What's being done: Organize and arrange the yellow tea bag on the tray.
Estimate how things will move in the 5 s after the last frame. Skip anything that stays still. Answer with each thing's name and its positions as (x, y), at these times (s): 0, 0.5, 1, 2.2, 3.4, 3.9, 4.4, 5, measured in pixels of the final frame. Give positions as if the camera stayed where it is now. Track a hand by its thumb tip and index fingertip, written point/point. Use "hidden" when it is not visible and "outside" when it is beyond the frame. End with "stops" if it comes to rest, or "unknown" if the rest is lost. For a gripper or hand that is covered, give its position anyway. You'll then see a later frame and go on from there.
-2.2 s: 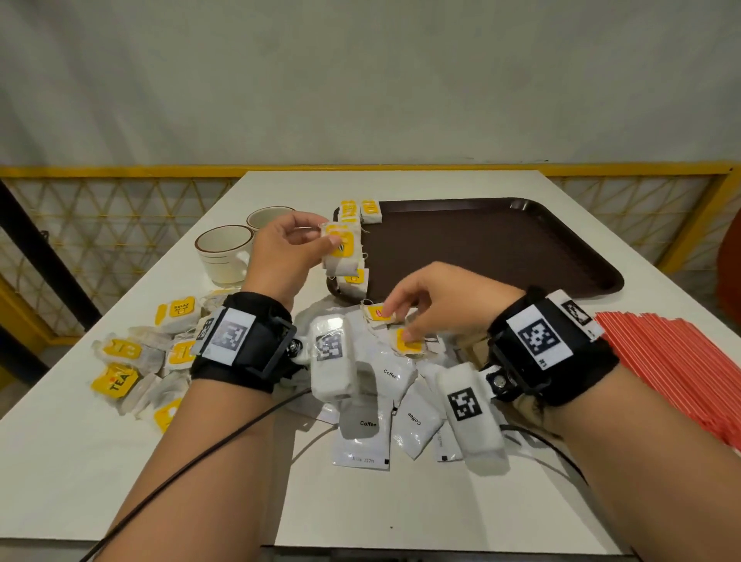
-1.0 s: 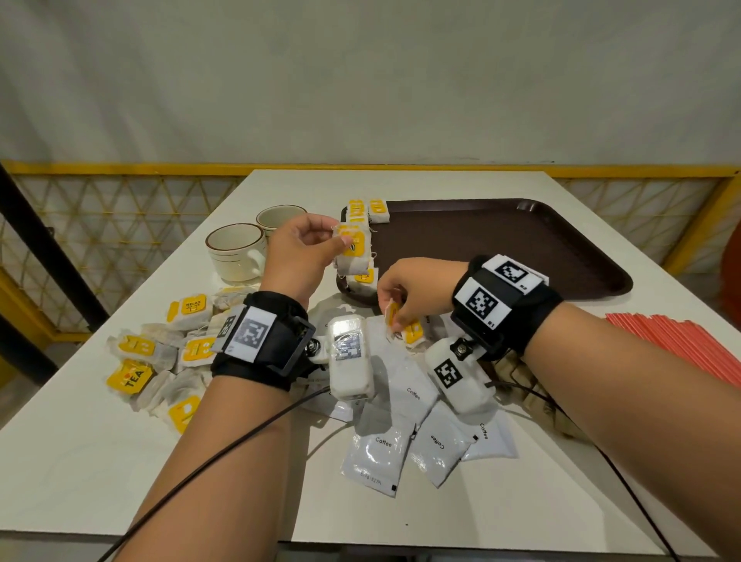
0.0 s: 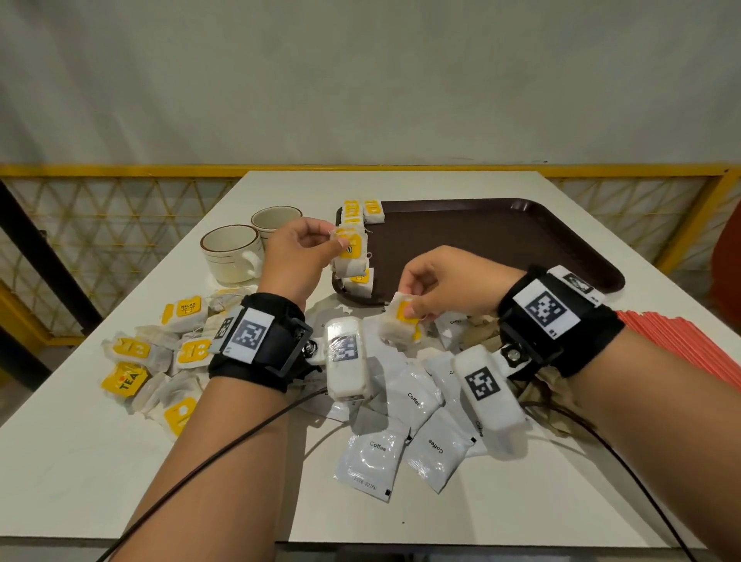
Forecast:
small stack of yellow-tagged tea bags: (350, 249) (370, 260) (362, 265) (381, 201) (375, 210) stops
yellow-tagged tea bag: (402, 315) (417, 269) (412, 299) (409, 208) (380, 227) stops
yellow-tagged tea bag: (412, 335) (416, 304) (414, 320) hidden hidden hidden hidden hidden
left hand: (346, 240)/(338, 232) (359, 254)/(374, 248) (354, 256)/(370, 249) (382, 192)/(378, 189) (367, 200)/(367, 202) (358, 193)/(358, 194) (374, 207)/(365, 209) (368, 204)/(362, 204)
right hand: (403, 315)/(402, 305) (419, 271)/(422, 259) (413, 292)/(400, 283) (412, 203)/(410, 197) (383, 220)/(385, 211) (391, 218)/(391, 212) (386, 226)/(384, 209) (382, 236)/(385, 219)

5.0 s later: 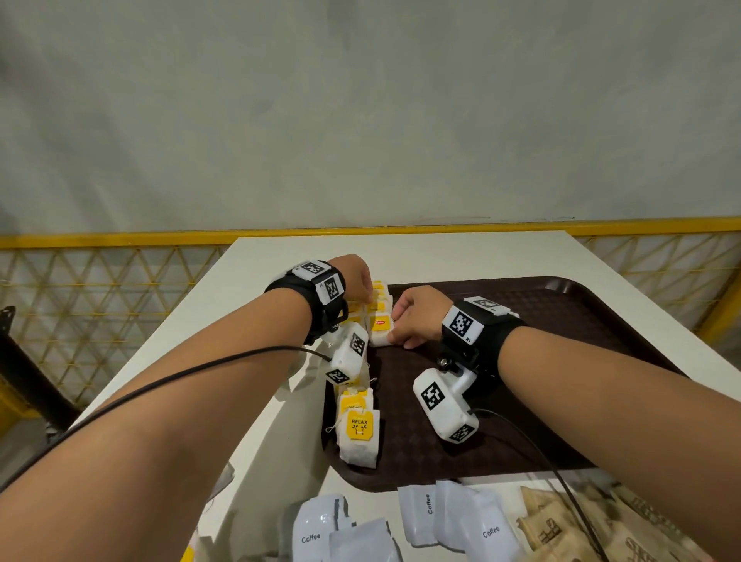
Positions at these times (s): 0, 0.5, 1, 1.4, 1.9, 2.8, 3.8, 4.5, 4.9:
left hand: (371, 294)/(364, 293) (373, 307)/(363, 304) (344, 294)/(348, 290) (345, 289)/(345, 289) (356, 299)/(356, 299) (345, 263)/(339, 290) (353, 266)/(339, 287) (283, 408)/(300, 390) outside/(156, 544)
right hand: (389, 342)/(393, 322) (389, 339)/(396, 319) (399, 308)/(384, 299) (403, 304)/(389, 293) (388, 328)/(389, 319) (383, 297)/(383, 284) (385, 326)/(389, 324) (326, 398)/(308, 389) outside

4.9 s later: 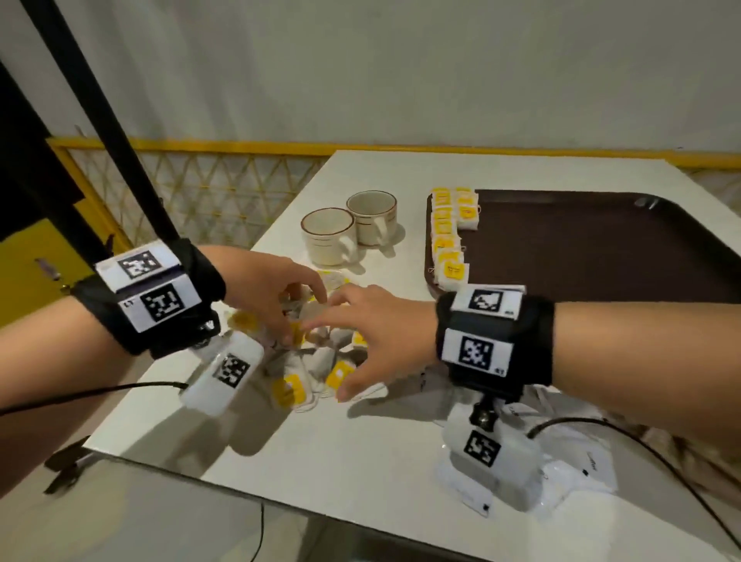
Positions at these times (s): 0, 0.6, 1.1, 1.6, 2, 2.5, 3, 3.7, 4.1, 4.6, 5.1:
handful of yellow-tagged tea bags: (343, 353) (330, 325) (351, 281) (518, 219) (567, 254) (574, 243) (612, 137) (577, 245) (578, 254) (614, 317) (614, 317)
stack of yellow-tagged tea bags: hidden hidden hidden hidden hidden hidden (554, 100) (510, 163) (506, 167) (501, 168) (492, 168)
left hand: (294, 346)/(328, 303) (274, 342)/(293, 307) (270, 254)/(283, 245) (485, 168)/(489, 158) (530, 239)/(530, 214) (540, 213)/(540, 230) (545, 100)/(558, 89) (513, 160)/(508, 150) (503, 164)/(502, 155) (497, 155)/(497, 155) (490, 156)/(491, 153)
right hand: (331, 392)/(299, 324) (333, 359)/(299, 307) (339, 262)/(334, 245) (517, 189)/(497, 189) (546, 218)/(538, 225) (546, 221)/(543, 214) (557, 129)/(544, 112) (504, 259)/(501, 244) (518, 259)/(522, 247) (538, 242)/(536, 233) (467, 310)/(475, 303)

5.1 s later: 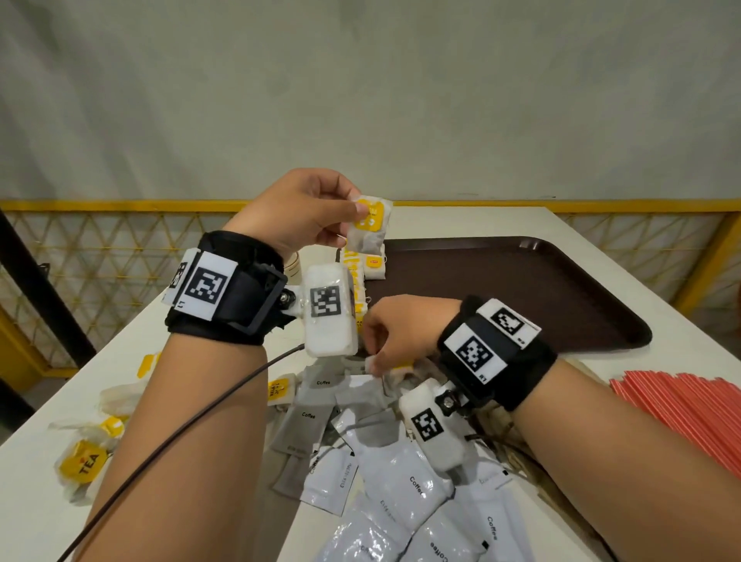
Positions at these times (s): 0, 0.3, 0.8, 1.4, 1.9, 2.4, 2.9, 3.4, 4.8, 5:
handful of yellow-tagged tea bags: (450, 376) (450, 376) (450, 376) (450, 376) (450, 376) (450, 376) (450, 376) (450, 376) (442, 391) (435, 390)
stack of yellow-tagged tea bags: (368, 222) (366, 216) (392, 198) (410, 214) (432, 214) (408, 185) (399, 204) (428, 213) (365, 194) (367, 194)
yellow-tagged tea bag: hidden (405, 285) (448, 234) (440, 235) (436, 216) hidden hidden hidden hidden hidden
yellow-tagged tea bag: hidden (399, 311) (421, 285) (407, 276) (400, 252) (398, 235) (431, 197) (429, 220) hidden hidden
left hand: (365, 211)/(363, 209) (362, 203)/(359, 201) (380, 188)/(379, 181) (401, 208)/(395, 197) (428, 206)/(426, 190) (396, 176)/(387, 171) (394, 186)/(398, 172) (421, 191)/(421, 180) (364, 185)/(365, 164) (366, 187)/(365, 165)
right hand: (366, 367)/(373, 358) (392, 273)/(409, 275) (447, 234)/(448, 198) (442, 217)/(445, 206) (439, 186)/(448, 183) (411, 244)/(427, 215) (440, 203)/(440, 195) (424, 223)/(437, 195) (449, 396)/(409, 346) (457, 413)/(404, 367)

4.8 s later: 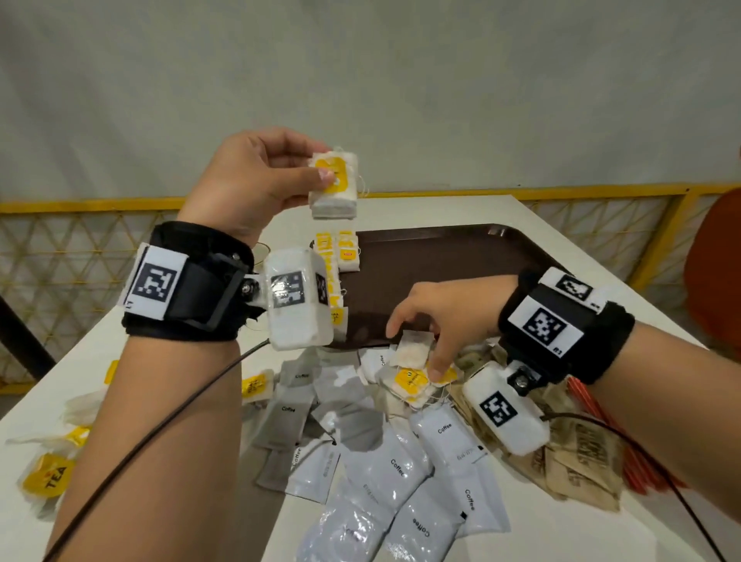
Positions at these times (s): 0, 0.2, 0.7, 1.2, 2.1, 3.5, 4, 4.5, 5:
handful of yellow-tagged tea bags: (417, 373) (411, 372) (412, 314) (422, 225) (463, 213) (458, 180) (449, 183) (436, 204) (422, 200)
stack of yellow-tagged tea bags: (333, 184) (336, 184) (346, 211) (367, 253) (372, 252) (361, 214) (397, 213) (382, 227) (389, 230)
yellow-tagged tea bag: hidden hidden (391, 349) (407, 354) stops
left hand: (332, 176)/(332, 154) (334, 177)/(332, 155) (349, 204)/(347, 187) (368, 231)/(386, 237) (384, 239)/(380, 243) (363, 211)/(359, 184) (387, 192)/(387, 184) (379, 214)/(399, 230) (406, 218)/(403, 232)
right hand: (426, 379)/(386, 335) (433, 395)/(382, 355) (413, 310)/(407, 312) (414, 238)/(404, 232) (442, 201)/(429, 208) (408, 214)/(410, 201) (398, 199)/(414, 199) (430, 179)/(409, 187) (417, 187)/(398, 187)

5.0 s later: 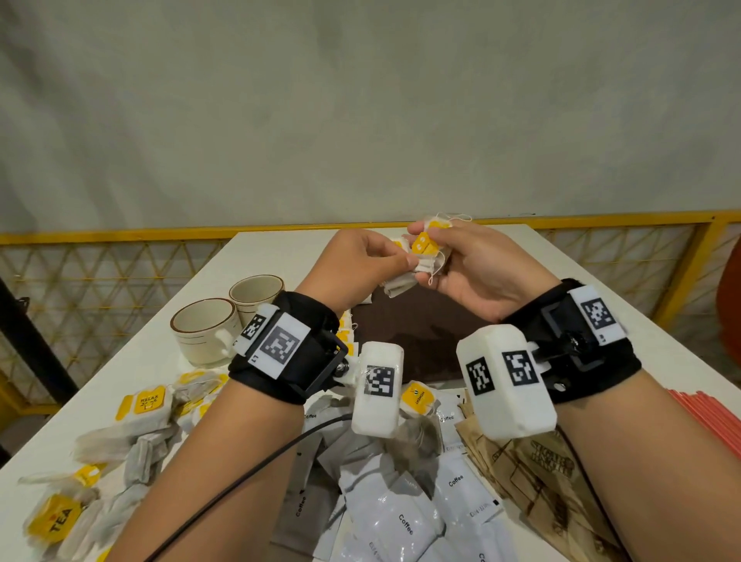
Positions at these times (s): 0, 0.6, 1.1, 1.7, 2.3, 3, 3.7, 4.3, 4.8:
handful of yellow-tagged tea bags: (428, 247) (465, 259) (452, 265) (447, 245) (448, 250) (407, 257) hidden hidden hidden
stack of yellow-tagged tea bags: (398, 269) (381, 245) (375, 253) (384, 249) (407, 258) (399, 266) (342, 254) (348, 257) (387, 282)
yellow-tagged tea bag: (418, 400) (418, 400) (418, 400) (418, 400) (418, 400) (418, 400) (411, 404) (394, 374) (394, 262)
left hand: (415, 257)/(412, 271) (395, 241)/(395, 248) (375, 254)/(395, 231) (392, 247)/(380, 219) (404, 256)/(395, 225) (396, 252)/(388, 224) (336, 242)/(331, 215) (344, 244)/(342, 214) (393, 263)/(396, 230)
right hand: (426, 228)/(407, 227) (431, 218)/(424, 235) (443, 236)/(466, 236) (405, 251)/(413, 245) (430, 229)/(417, 230) (405, 258)/(416, 247) (403, 393)/(411, 370) (402, 360)/(388, 335) (401, 272)/(392, 230)

